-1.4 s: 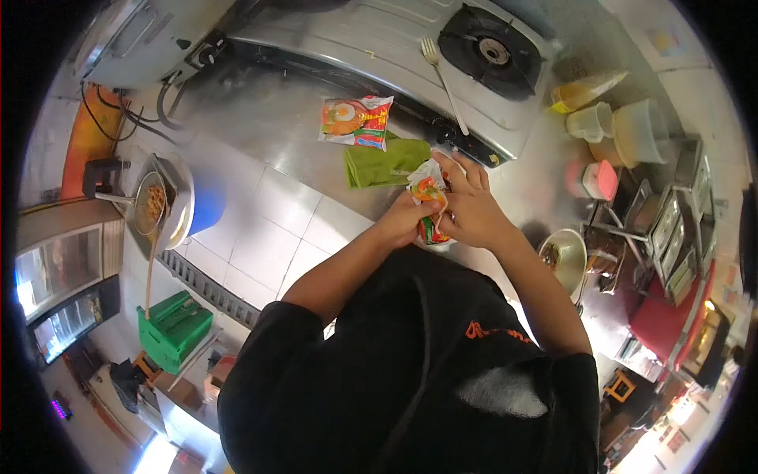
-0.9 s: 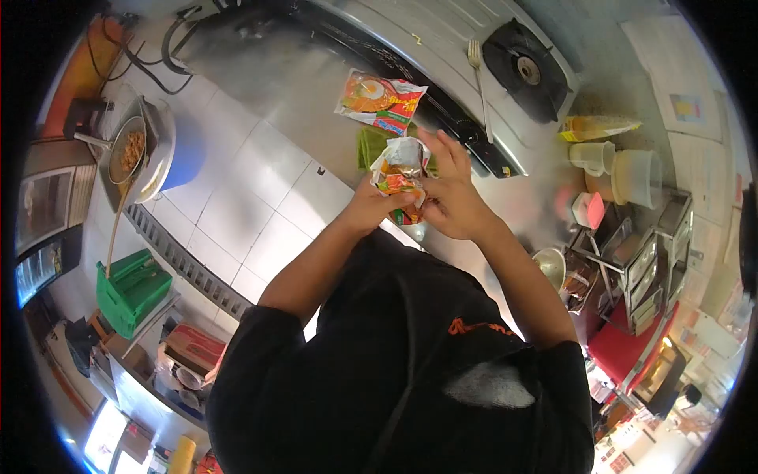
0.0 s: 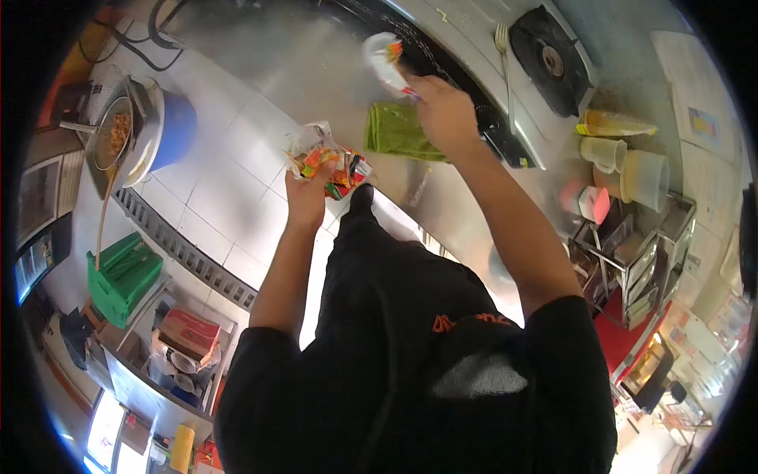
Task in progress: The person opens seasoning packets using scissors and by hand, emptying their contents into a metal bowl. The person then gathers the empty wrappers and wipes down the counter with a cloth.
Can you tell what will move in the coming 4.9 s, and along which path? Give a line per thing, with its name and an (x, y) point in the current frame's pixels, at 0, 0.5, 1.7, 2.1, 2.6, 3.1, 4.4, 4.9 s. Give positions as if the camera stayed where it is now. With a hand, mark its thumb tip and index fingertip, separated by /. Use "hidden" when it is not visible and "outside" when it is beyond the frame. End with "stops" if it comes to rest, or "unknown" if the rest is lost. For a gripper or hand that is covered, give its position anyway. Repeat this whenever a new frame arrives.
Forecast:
bunch of crumpled wrappers: (328, 164) (336, 170) (442, 238) (391, 226) (393, 255) (408, 302) (169, 164) (148, 187)
instant noodle packet wrapper: (388, 64) (425, 193) (465, 258) hidden hidden hidden hidden hidden
green cloth: (400, 130) (400, 130) (400, 130) (400, 130) (400, 130) (400, 130) (457, 5) (332, 13)
thin clear wrapper strip: (420, 185) (420, 185) (420, 185) (435, 173) (388, 219) hidden hidden hidden
left hand: (333, 163)/(324, 148) (342, 170)/(334, 155) (450, 251)/(459, 233) (396, 226)/(402, 211) (398, 262)/(401, 240) (385, 300)/(419, 283) (162, 158)/(168, 151) (138, 182)/(145, 174)
right hand: (421, 99)/(405, 81) (437, 214)/(424, 201) (456, 304)/(454, 293) (479, 221)/(481, 211) (432, 279)/(432, 275) (413, 295)/(427, 287) outside (327, 20)/outside

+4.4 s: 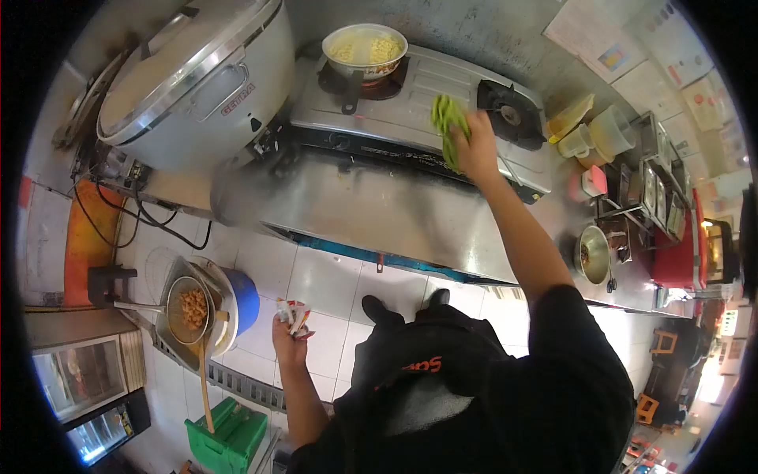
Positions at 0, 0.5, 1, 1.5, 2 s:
bunch of crumpled wrappers: (294, 318) (276, 342) (282, 338) (271, 325) (283, 325)
green cloth: (449, 128) (373, 167) (426, 214) (420, 197) (336, 194)
left hand: (285, 314)/(288, 308) (264, 340)/(267, 333) (276, 338)/(275, 329) (265, 327)/(263, 314) (273, 315)/(281, 312)
right hand: (452, 130)/(454, 114) (385, 176)/(377, 160) (429, 220)/(426, 216) (435, 192)/(425, 177) (333, 209)/(326, 196)

